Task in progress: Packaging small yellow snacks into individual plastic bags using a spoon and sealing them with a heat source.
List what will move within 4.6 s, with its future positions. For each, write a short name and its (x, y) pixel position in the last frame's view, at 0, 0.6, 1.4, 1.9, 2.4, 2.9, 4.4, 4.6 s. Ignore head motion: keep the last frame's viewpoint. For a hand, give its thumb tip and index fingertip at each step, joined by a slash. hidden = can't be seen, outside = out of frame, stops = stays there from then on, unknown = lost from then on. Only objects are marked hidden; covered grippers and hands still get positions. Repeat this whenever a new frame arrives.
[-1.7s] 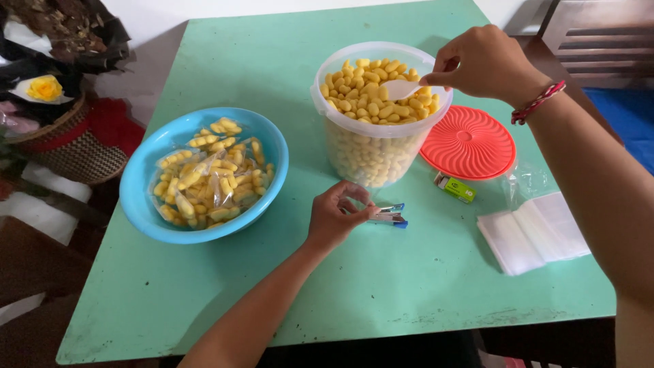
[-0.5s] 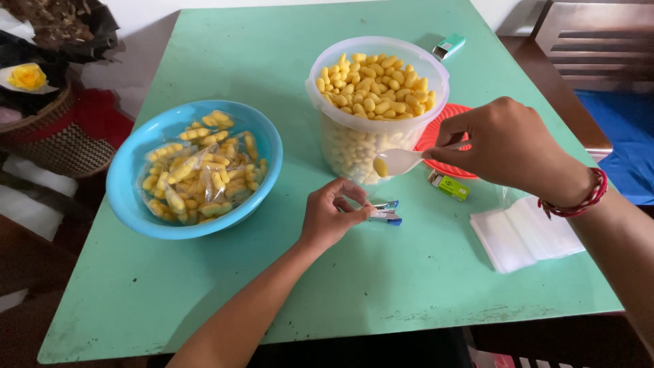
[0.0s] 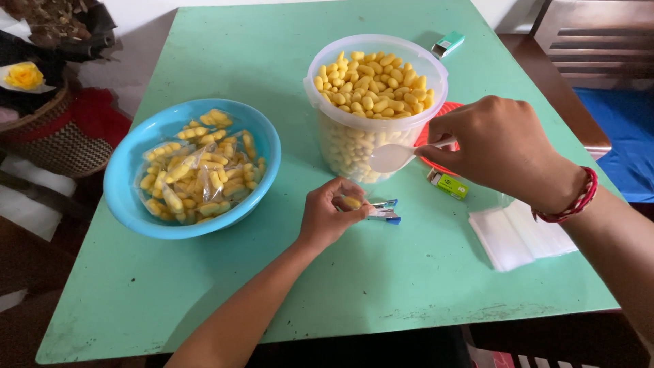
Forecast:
white plastic spoon: (403, 155) (411, 71) (387, 82) (380, 73) (392, 74) (406, 96) (392, 150) (391, 148)
yellow snack piece: hidden hidden hidden (357, 75) (369, 78) (380, 99) (367, 161) (368, 161)
right hand: (426, 150)/(458, 155) (426, 65)/(446, 57) (398, 74)/(409, 77) (390, 68)/(406, 70) (406, 66)/(420, 68) (426, 87)/(440, 88) (410, 145)/(430, 148) (406, 143)/(428, 147)

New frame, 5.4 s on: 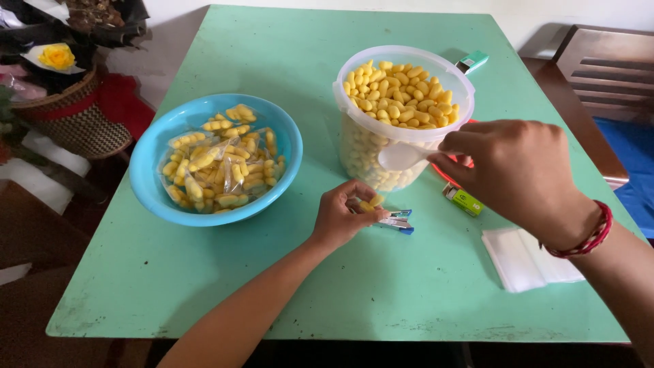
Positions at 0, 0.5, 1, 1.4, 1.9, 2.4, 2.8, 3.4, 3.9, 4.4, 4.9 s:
white plastic spoon: (414, 155) (435, 87) (407, 94) (410, 92) (426, 85) (441, 132) (425, 169) (393, 190) (402, 177) (425, 98) (416, 96)
yellow snack piece: hidden hidden hidden (388, 91) (404, 83) (414, 132) (401, 174) (382, 197) (370, 199) stops
right hand: (425, 154)/(455, 164) (447, 85)/(465, 82) (417, 89)/(429, 91) (419, 88)/(433, 94) (438, 82)/(455, 90) (468, 129)/(477, 133) (443, 164)/(457, 162) (420, 179)/(441, 184) (472, 158)/(461, 182) (440, 93)/(463, 91) (427, 89)/(444, 88)

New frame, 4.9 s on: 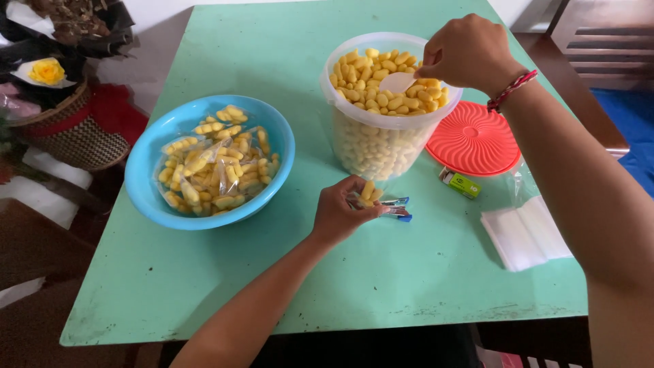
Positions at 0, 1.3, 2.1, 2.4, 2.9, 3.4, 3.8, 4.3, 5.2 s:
white plastic spoon: (406, 81) (392, 70) (410, 73) (420, 90) (412, 151) (392, 167) (377, 184) (369, 188) (373, 176)
pair of yellow snack pieces: hidden (379, 77) (394, 78) (404, 95) (398, 158) (381, 175) (372, 188) (366, 194) (364, 194)
right hand: (416, 72)/(433, 70) (405, 65)/(418, 65) (424, 66)/(440, 66) (441, 82)/(456, 85) (433, 144)/(444, 140) (408, 157)/(427, 155) (397, 170)/(409, 166) (413, 174)/(411, 173) (423, 161)/(421, 164)

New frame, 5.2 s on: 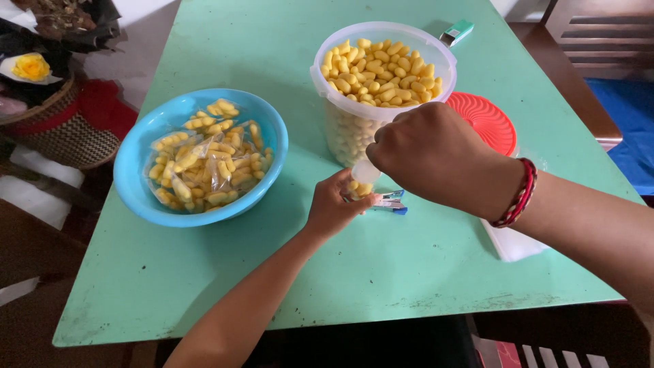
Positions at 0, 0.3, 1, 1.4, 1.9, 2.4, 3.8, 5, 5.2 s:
white plastic spoon: (367, 169) (366, 170) (389, 157) (390, 160) (382, 174) (398, 157) (390, 165) (398, 80) (399, 80)
small clear plastic bag: (359, 188) (358, 189) (367, 189) (372, 188) (374, 191) (370, 187) (374, 191) (371, 185) (370, 186)
left hand: (375, 198)/(364, 189) (376, 196)/(365, 187) (380, 202)/(373, 192) (382, 196)/(383, 192) (384, 197)/(384, 195) (382, 197)/(375, 195) (382, 200)/(384, 191) (376, 193)/(377, 184) (377, 195)/(377, 186)
right hand: (417, 153)/(415, 156) (416, 156)/(412, 157) (418, 134)/(434, 140) (411, 146)/(407, 145) (406, 158)/(398, 158) (421, 141)/(419, 142) (412, 149)/(411, 151) (426, 80)/(426, 77) (440, 72)/(444, 75)

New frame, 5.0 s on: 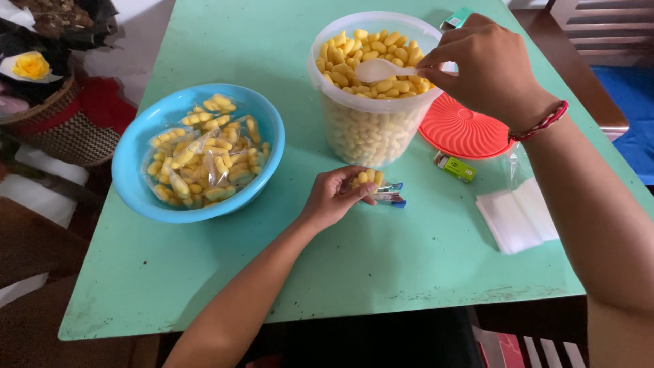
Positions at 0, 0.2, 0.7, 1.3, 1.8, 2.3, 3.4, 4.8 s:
small clear plastic bag: (369, 179) (368, 180) (371, 180) (379, 193) (376, 194) (382, 198) (379, 201) (385, 200)
left hand: (374, 187)/(375, 178) (375, 188)/(376, 180) (383, 191)/(378, 185) (371, 180)/(372, 177) (367, 175)/(370, 170) (367, 175)/(370, 155) (370, 179)/(375, 169) (370, 175)/(375, 170)
right hand: (423, 70)/(423, 67) (436, 61)/(441, 64) (379, 189)/(377, 173) (385, 180)/(382, 178) (385, 180)/(382, 175) (393, 175)/(386, 172) (391, 180)/(388, 174) (396, 176)/(390, 173)

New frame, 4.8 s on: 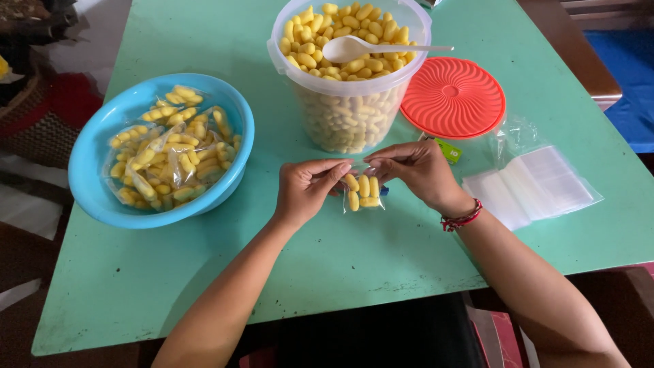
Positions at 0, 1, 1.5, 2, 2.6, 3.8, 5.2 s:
left hand: (346, 165)/(351, 159) (349, 183)/(353, 174) (350, 180)/(351, 171) (352, 177)/(351, 172) (354, 177)/(356, 179) (355, 180)/(355, 179) (348, 165)/(349, 169)
right hand: (374, 164)/(367, 161) (379, 173)/(374, 166) (371, 177)/(368, 170) (364, 173)/(359, 165) (366, 180)/(362, 175) (366, 178)/(361, 178) (373, 168)/(366, 165)

